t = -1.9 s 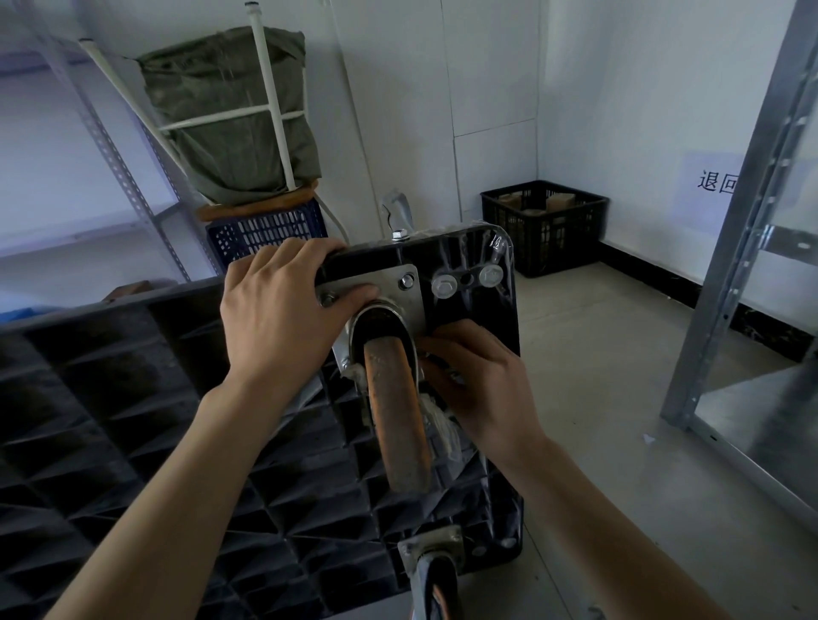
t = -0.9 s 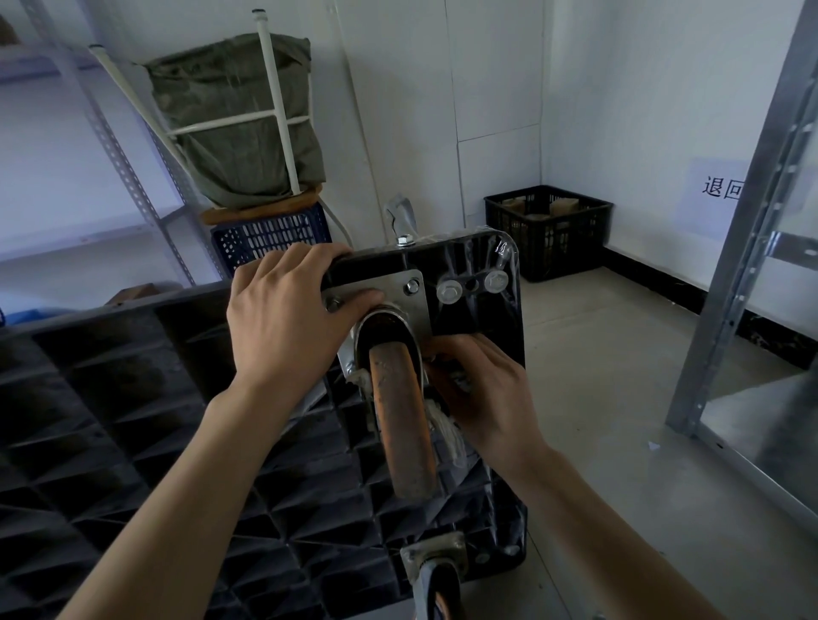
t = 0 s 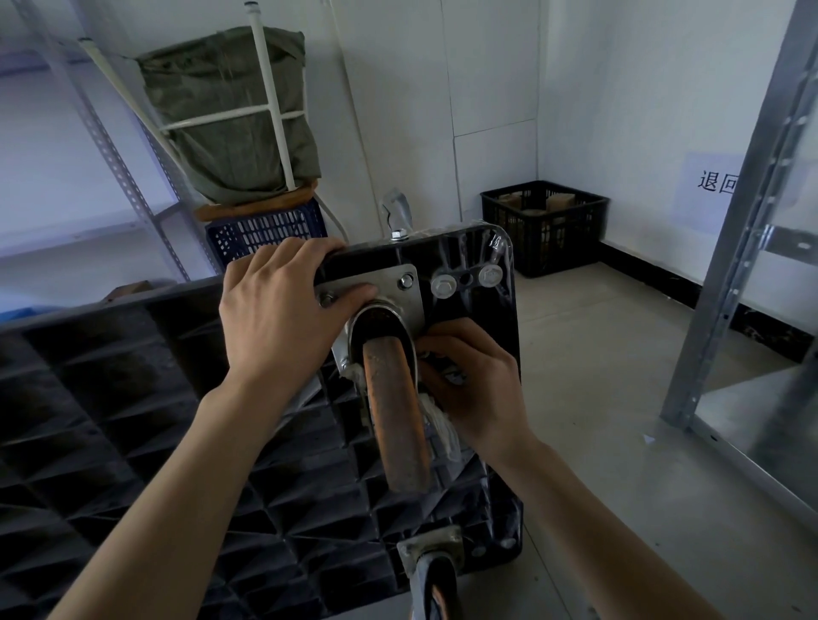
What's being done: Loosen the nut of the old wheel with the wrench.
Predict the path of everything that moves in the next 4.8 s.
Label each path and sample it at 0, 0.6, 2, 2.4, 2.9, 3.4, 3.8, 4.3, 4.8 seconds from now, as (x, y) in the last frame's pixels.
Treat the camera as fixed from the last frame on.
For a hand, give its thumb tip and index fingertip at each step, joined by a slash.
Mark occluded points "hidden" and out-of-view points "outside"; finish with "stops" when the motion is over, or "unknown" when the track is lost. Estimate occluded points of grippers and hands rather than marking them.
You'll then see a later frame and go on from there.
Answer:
left hand: (376, 279)/(339, 243) (375, 279)/(337, 243) (367, 284)/(333, 248) (368, 284)/(332, 248) (369, 285)/(332, 250) (406, 243)/(363, 185) (674, 389)/(620, 314) outside/(581, 539) outside/(571, 586)
right hand: (425, 357)/(421, 342) (430, 358)/(422, 342) (363, 237)/(357, 221) (370, 244)/(362, 225) (372, 243)/(364, 226) (427, 251)/(422, 181) (629, 362)/(618, 290) (664, 606)/(649, 562) outside

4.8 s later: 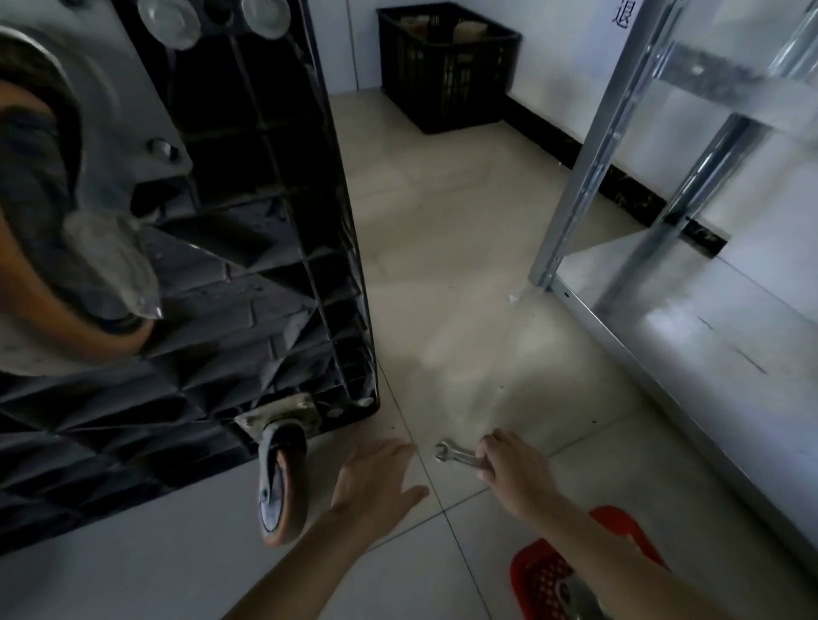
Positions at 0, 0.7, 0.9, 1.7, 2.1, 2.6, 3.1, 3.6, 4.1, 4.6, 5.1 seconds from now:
silver open-end wrench: (476, 460) (459, 396) (452, 366) hidden outside outside outside outside outside outside outside
left hand: (431, 477)/(416, 432) (446, 408)/(444, 399) (447, 374)/(450, 387) unknown
right hand: (477, 465)/(478, 455) (451, 409)/(457, 408) (455, 371)/(461, 370) outside outside outside outside outside outside outside outside

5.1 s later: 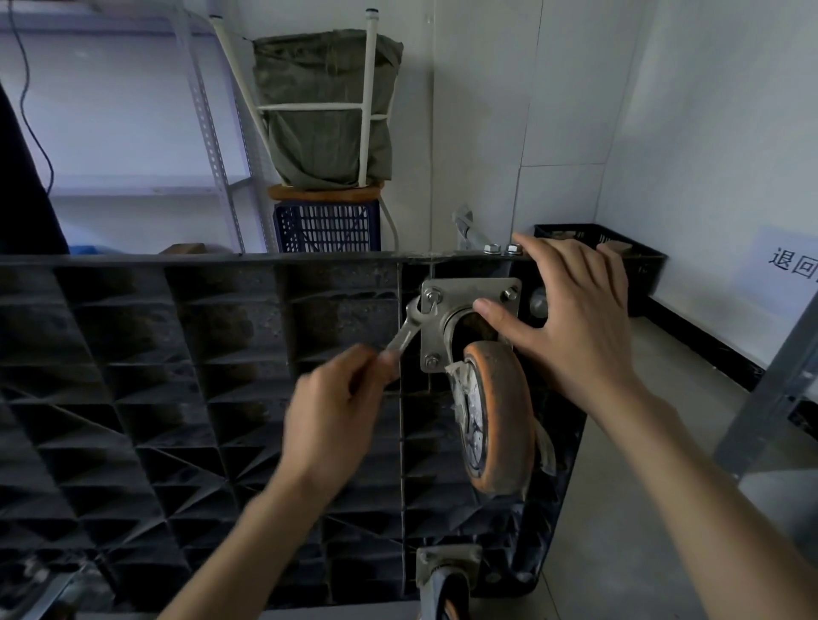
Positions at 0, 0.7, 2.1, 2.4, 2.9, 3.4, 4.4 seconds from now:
silver open-end wrench: (390, 355) (380, 324) (371, 318) (388, 333) (430, 357) (428, 367) (375, 304)
left hand: (392, 350)/(385, 381) (383, 322)/(364, 341) (378, 306)/(350, 329) (395, 332)/(368, 355) (437, 350)/(452, 391) (431, 356)/(430, 413) (386, 293)/(361, 306)

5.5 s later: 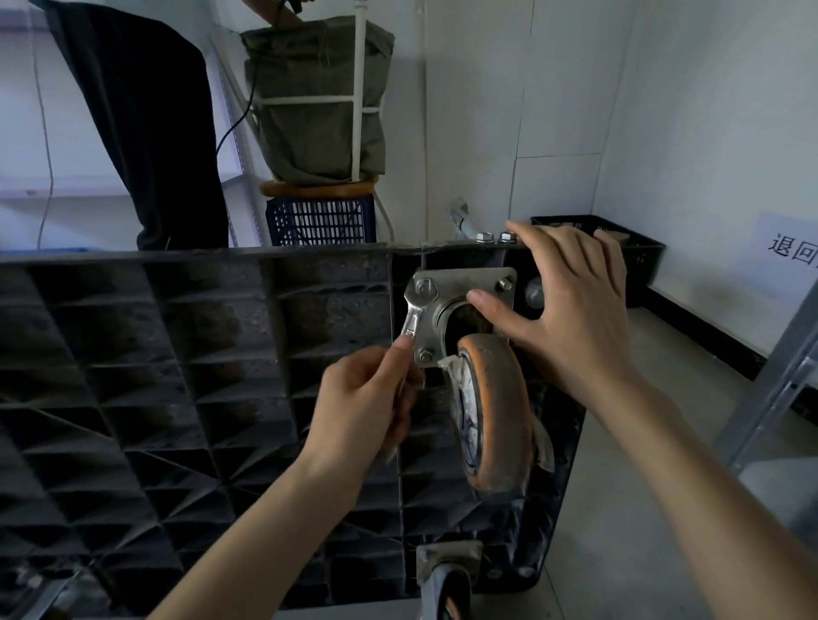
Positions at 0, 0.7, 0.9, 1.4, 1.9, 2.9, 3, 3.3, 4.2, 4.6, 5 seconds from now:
silver open-end wrench: (403, 352) (360, 293) (364, 276) (385, 251) (387, 338) (369, 319) (361, 302) (366, 275) (368, 273) (414, 364) (388, 393)
left hand: (408, 335)/(417, 385) (383, 278)/(344, 292) (395, 263)/(342, 271) (408, 248)/(348, 221) (397, 328)/(374, 381) (375, 311)/(352, 335) (369, 296)/(345, 313) (387, 259)/(357, 261) (391, 261)/(322, 262) (420, 352)/(424, 405) (392, 380)/(395, 426)

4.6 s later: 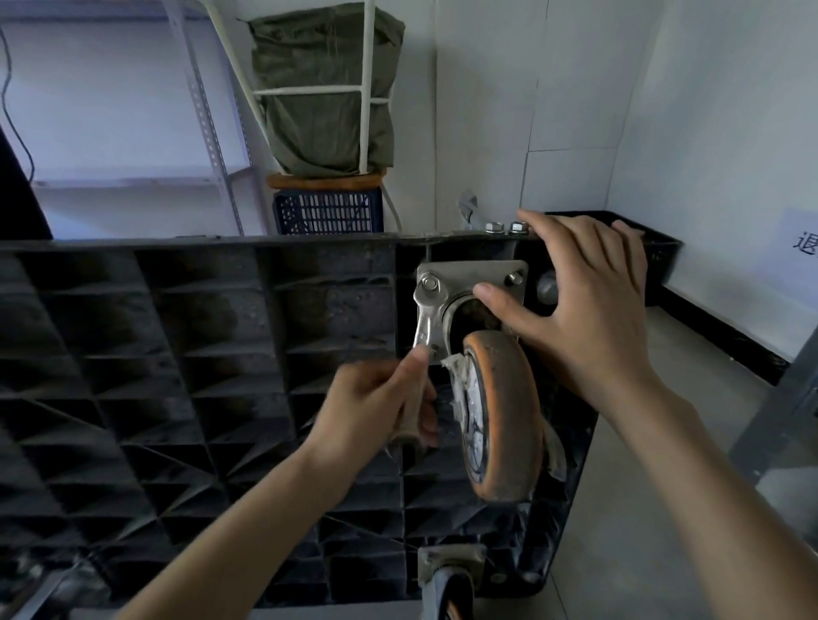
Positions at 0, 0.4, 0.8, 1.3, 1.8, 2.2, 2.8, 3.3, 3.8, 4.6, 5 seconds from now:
silver open-end wrench: (417, 362) (389, 392) (363, 291) (366, 257) (411, 353) (396, 379) (354, 292) (357, 265) (369, 240) (373, 347) (367, 347)
left hand: (423, 349)/(427, 405) (392, 378)/(396, 426) (377, 289)/(359, 303) (391, 246)/(350, 252) (414, 341)/(416, 395) (398, 372)/(412, 393) (366, 278)/(350, 287) (375, 250)/(353, 248) (394, 224)/(365, 219) (385, 330)/(368, 376) (374, 336)/(375, 377)

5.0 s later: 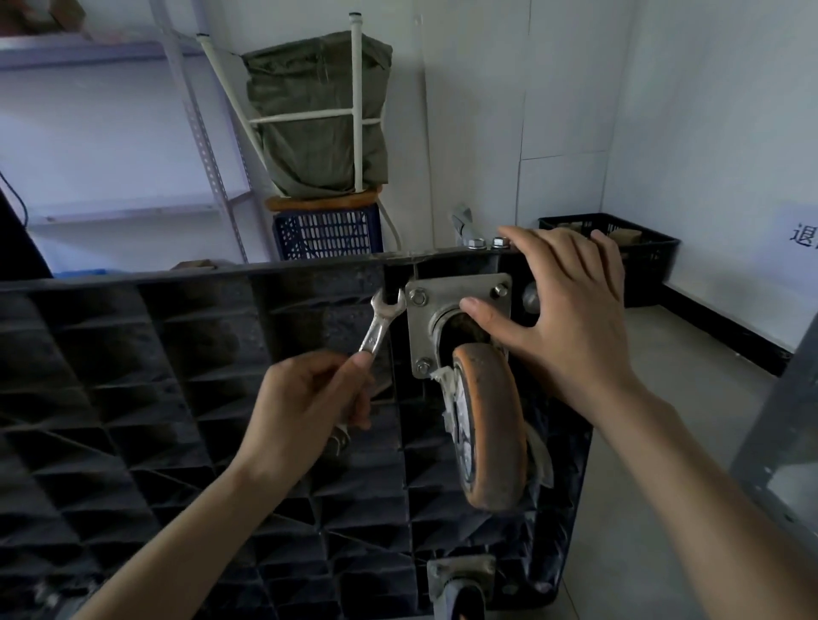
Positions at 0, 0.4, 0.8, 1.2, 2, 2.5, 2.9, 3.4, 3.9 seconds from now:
silver open-end wrench: (360, 364) (353, 312) (357, 287) (361, 321) (358, 343) (357, 298) (357, 278) (365, 268) (379, 357)
left hand: (366, 353)/(369, 394) (357, 304)/(336, 323) (376, 273)/(347, 282) (367, 313)/(332, 352) (352, 337)/(344, 368) (370, 286)/(340, 307) (382, 266)/(348, 258) (391, 254)/(348, 243) (381, 350)/(369, 403)

